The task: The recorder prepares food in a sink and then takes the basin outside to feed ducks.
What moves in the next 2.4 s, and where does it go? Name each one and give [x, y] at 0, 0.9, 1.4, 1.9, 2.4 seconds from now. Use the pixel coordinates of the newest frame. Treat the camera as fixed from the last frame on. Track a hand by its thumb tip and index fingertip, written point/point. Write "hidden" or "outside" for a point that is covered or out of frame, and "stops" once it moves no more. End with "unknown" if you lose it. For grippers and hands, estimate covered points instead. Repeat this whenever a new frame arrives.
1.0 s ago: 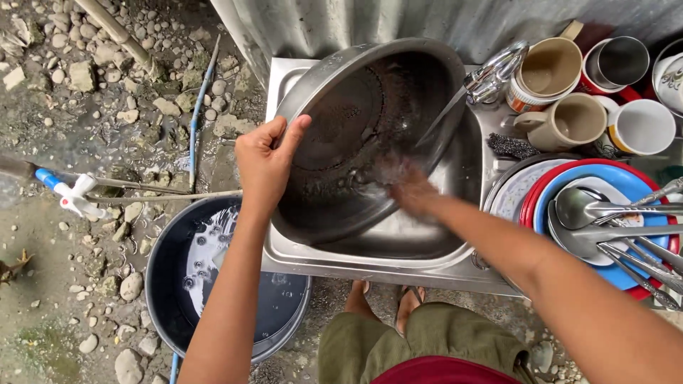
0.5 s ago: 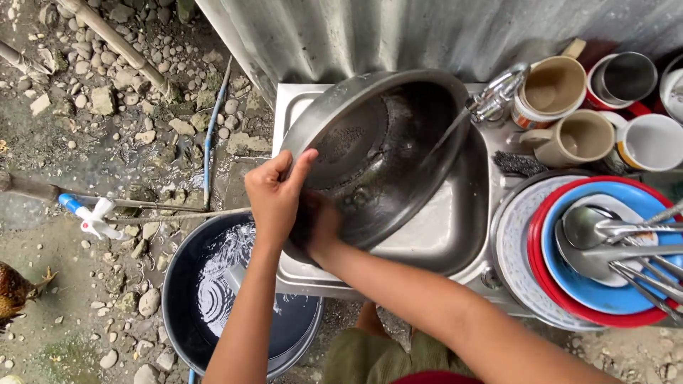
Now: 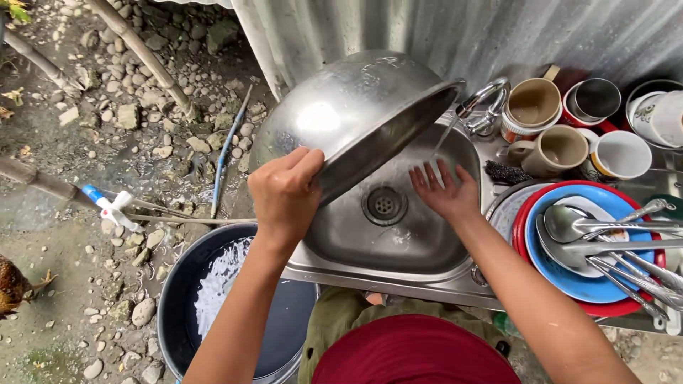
large stainless steel basin: [352, 123] [334, 163] [374, 175] [381, 176] [389, 171]
left hand: [305, 166]/[308, 171] [264, 183]/[254, 190] [309, 203]/[299, 206] [317, 209]/[311, 199] [325, 191]/[292, 175]
right hand: [457, 167]/[438, 158] [431, 176]/[439, 162] [452, 170]/[466, 150] [452, 182]/[457, 160] [448, 186]/[445, 169]

